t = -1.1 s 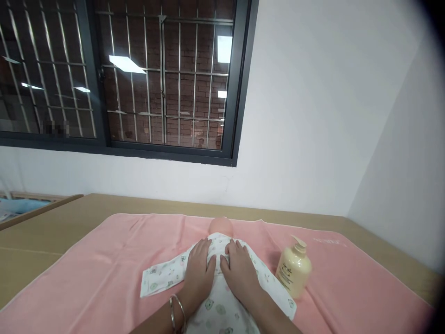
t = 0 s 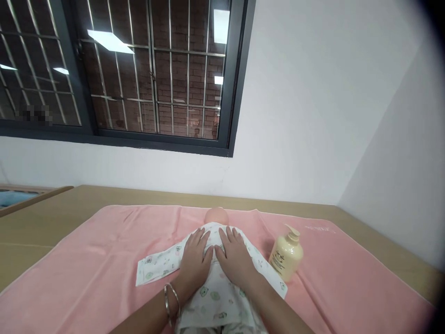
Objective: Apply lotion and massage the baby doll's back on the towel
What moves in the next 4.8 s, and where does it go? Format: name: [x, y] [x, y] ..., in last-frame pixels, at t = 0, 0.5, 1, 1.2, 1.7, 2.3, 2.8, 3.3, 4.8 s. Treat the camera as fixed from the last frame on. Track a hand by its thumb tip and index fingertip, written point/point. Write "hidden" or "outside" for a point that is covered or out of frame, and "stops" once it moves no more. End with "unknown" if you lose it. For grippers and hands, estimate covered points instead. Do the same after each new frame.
baby doll in patterned pajamas: [216, 276] [215, 271] [216, 273] [216, 273] [215, 274] [214, 278] [213, 281] [212, 283] [194, 305]
left hand: [209, 246]/[210, 233] [210, 247]/[212, 232] [209, 247]/[210, 235] [211, 246]/[212, 232] [210, 249]/[212, 243] [209, 246]/[209, 232] [204, 248]/[209, 232] [203, 248]/[207, 232] [279, 204]/[277, 206]
right hand: [219, 244]/[220, 228] [219, 245]/[220, 228] [219, 248]/[220, 235] [219, 245]/[220, 228] [220, 250]/[218, 238] [219, 246]/[220, 230] [218, 248]/[213, 231] [213, 252]/[210, 235] [304, 237]/[291, 235]

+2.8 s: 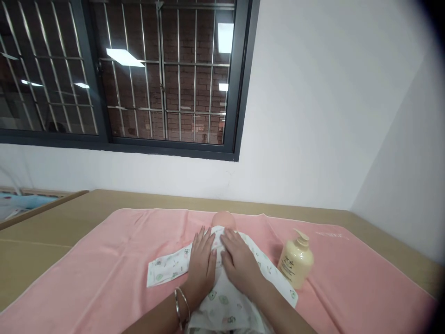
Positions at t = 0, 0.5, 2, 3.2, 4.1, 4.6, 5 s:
baby doll in patterned pajamas: [222, 281] [222, 283] [207, 300] stops
left hand: [212, 251]/[216, 235] [211, 251]/[215, 235] [287, 208]/[285, 211] [207, 222]/[241, 222] [164, 231]/[191, 210] [242, 266]/[230, 234] [265, 297]/[272, 271]
right hand: [226, 251]/[221, 235] [221, 256]/[217, 238] [313, 242]/[300, 240] [207, 304]/[201, 275] outside/[190, 308] unknown

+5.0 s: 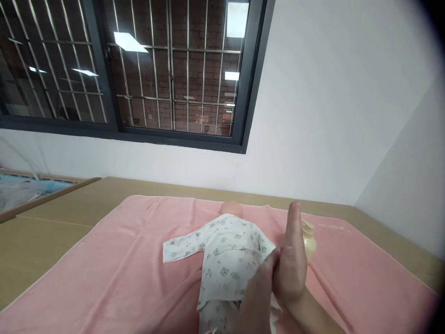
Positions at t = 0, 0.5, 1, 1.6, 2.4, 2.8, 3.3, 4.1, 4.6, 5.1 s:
left hand: [276, 268]/[280, 250] [220, 219]/[225, 216] [222, 223]/[226, 220] [222, 225]/[227, 220] [225, 230]/[230, 223] [227, 232]/[228, 223] [228, 234]/[231, 228] [228, 233]/[231, 228] [227, 233]/[226, 221] [228, 233]/[228, 223]

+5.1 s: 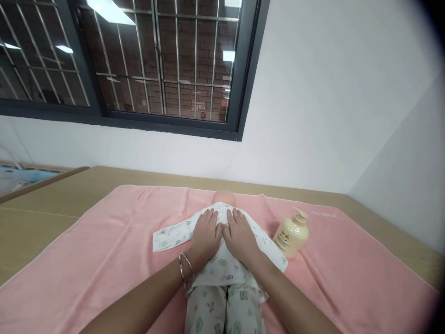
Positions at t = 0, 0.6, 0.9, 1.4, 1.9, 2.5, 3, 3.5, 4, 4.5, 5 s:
left hand: [219, 223]/[219, 213] [218, 224]/[218, 214] [218, 226]/[223, 219] [219, 222]/[220, 211] [218, 225]/[219, 217] [219, 223]/[218, 212] [219, 224]/[219, 214] [219, 223]/[220, 210] [220, 224]/[218, 212] [220, 227]/[221, 221] [221, 230]/[226, 224]
right hand: [225, 224]/[228, 210] [226, 224]/[230, 210] [225, 227]/[225, 213] [226, 222]/[226, 208] [226, 228]/[223, 216] [226, 224]/[225, 211] [226, 224]/[227, 215] [226, 223]/[225, 208] [226, 222]/[228, 211] [228, 228]/[225, 223] [227, 228]/[226, 215]

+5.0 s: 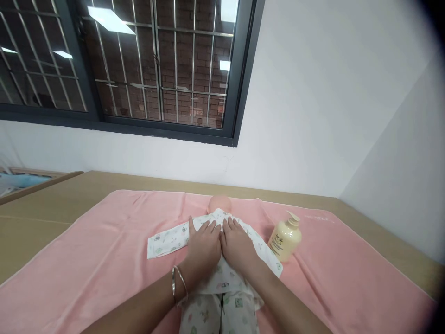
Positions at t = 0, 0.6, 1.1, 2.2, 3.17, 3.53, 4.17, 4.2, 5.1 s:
baby doll in patterned pajamas: [220, 258] [219, 257] [220, 258] [220, 259] [218, 250] [213, 236] stops
left hand: [217, 234]/[223, 229] [216, 230]/[215, 216] [216, 230]/[215, 216] [207, 229]/[209, 214] [221, 225]/[221, 213] [260, 199]/[270, 203] [253, 206]/[265, 210] [251, 208]/[263, 213] [226, 229]/[251, 225]
right hand: [223, 233]/[222, 220] [222, 227]/[226, 214] [222, 227]/[226, 214] [218, 234]/[215, 219] [266, 226]/[260, 204] unknown

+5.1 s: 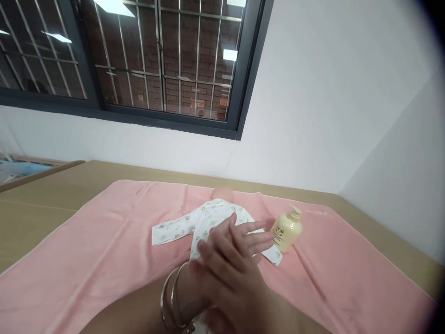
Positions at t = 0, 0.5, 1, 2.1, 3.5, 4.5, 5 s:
baby doll in patterned pajamas: [214, 225] [214, 225] [214, 225] [220, 247] stops
left hand: [231, 218]/[255, 214] [216, 196]/[236, 198] unknown
right hand: [205, 295]/[192, 261] [203, 277]/[213, 222] [225, 249]/[215, 218] [214, 233]/[212, 215] [210, 240]/[215, 215] [224, 225]/[225, 210] [226, 217]/[224, 206]

